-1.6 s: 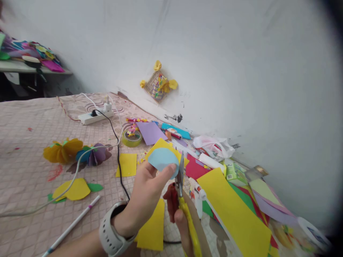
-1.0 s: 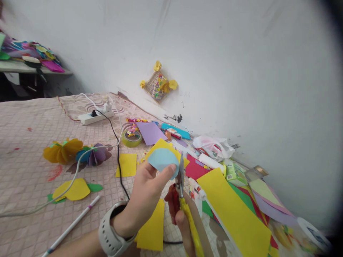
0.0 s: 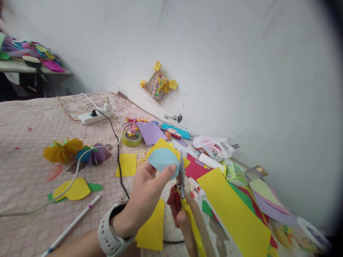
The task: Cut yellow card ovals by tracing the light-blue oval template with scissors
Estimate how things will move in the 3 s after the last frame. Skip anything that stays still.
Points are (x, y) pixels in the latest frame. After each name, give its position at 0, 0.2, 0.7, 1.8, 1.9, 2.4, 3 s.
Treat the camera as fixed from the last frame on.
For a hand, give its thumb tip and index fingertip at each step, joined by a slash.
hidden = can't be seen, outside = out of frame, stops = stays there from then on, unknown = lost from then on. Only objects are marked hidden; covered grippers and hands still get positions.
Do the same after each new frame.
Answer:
left hand: (175, 164)/(177, 163) (176, 164)/(177, 163) (176, 165)/(177, 165) (175, 164)/(175, 166) (174, 164)/(174, 168) (177, 169)/(174, 175) (176, 169)/(174, 175)

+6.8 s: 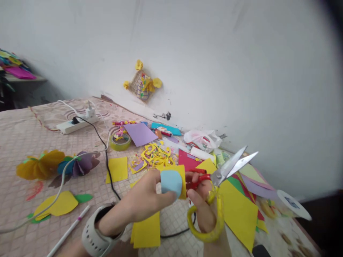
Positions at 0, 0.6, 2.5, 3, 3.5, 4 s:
scissors with yellow and red handles: (212, 187) (203, 186) hidden (173, 195) stops
light-blue oval template with yellow card backing: (172, 182) (170, 183) (153, 171) stops
left hand: (175, 193)/(176, 197) (179, 182)/(175, 193) (164, 166)/(159, 179) stops
right hand: (189, 189)/(191, 185) (181, 186)/(181, 182) unknown

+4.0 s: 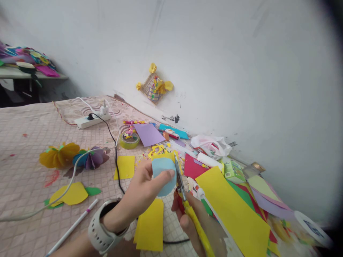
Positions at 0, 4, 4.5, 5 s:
left hand: (175, 171)/(168, 180) (171, 165)/(168, 178) stops
right hand: (179, 216)/(175, 215) (178, 220)/(165, 210) (179, 220)/(171, 213) (179, 218)/(176, 217)

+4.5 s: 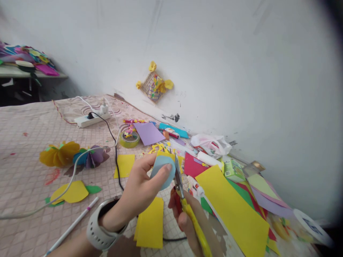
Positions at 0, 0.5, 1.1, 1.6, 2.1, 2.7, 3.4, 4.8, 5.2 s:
scissors with yellow and red handles: (182, 198) (183, 199) (184, 199) (181, 199) (181, 200) (183, 199) (201, 192) (189, 196) (163, 196)
light-blue oval template with yellow card backing: (163, 170) (163, 171) (160, 171) (157, 170) (156, 170) (156, 170) (148, 156) (159, 159) (137, 146)
left hand: (171, 164)/(165, 177) (171, 165)/(165, 179) (172, 165)/(168, 173) (169, 165)/(161, 174) (167, 166)/(162, 173) (168, 167)/(162, 174) (157, 152)/(155, 156) (170, 163)/(166, 169) (151, 143)/(149, 149)
right hand: (178, 217)/(171, 211) (178, 216)/(176, 215) (178, 215)/(178, 214) (174, 213)/(177, 215) (175, 218)/(178, 217) (175, 217)/(181, 216) (183, 196)/(187, 195) (171, 206)/(174, 191) (152, 214)/(150, 198)

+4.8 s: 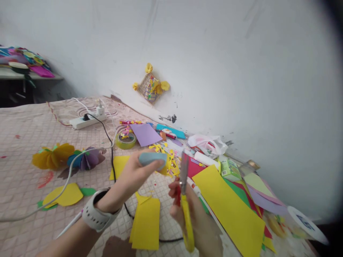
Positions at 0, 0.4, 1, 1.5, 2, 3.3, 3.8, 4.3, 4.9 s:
scissors with yellow and red handles: (183, 196) (158, 196) (164, 195) (165, 195) (169, 194) stops
light-blue oval template with yellow card backing: (153, 159) (131, 146) (144, 153) (147, 157) (150, 162) (151, 163) (150, 163) stops
left hand: (165, 162)/(161, 169) (145, 143)/(144, 149) (157, 151)/(156, 157) (160, 155)/(153, 166) (163, 159)/(158, 172) (164, 160)/(159, 172) (162, 160)/(155, 171) stops
right hand: (166, 205)/(169, 191) (146, 214)/(145, 199) (156, 213)/(152, 193) (159, 220)/(150, 195) (160, 215)/(153, 199) (162, 211)/(159, 202) unknown

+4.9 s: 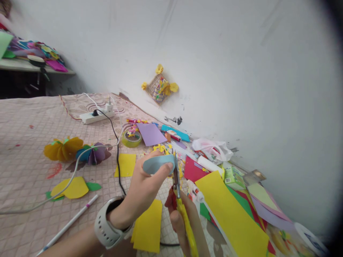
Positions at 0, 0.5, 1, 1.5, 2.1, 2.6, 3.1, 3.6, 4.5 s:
scissors with yellow and red handles: (178, 198) (178, 199) (178, 198) (180, 198) (179, 197) (180, 197) (180, 197) (179, 196) (213, 195)
light-blue oval template with yellow card backing: (159, 164) (159, 164) (158, 164) (159, 164) (161, 164) (162, 166) (162, 166) (161, 165) (183, 186)
left hand: (171, 163)/(164, 173) (171, 163)/(165, 173) (171, 163)/(163, 172) (170, 165)/(163, 171) (170, 170)/(172, 179) (171, 171)/(174, 180) (171, 171)/(174, 180) (170, 170)/(172, 178) (185, 192)/(182, 196)
right hand: (170, 216)/(166, 209) (171, 213)/(168, 210) (168, 210)/(169, 210) (171, 221)/(163, 206) (173, 215)/(163, 204) (174, 213)/(164, 204) (174, 211)/(165, 205) (172, 209)/(167, 208) (188, 190)/(193, 191)

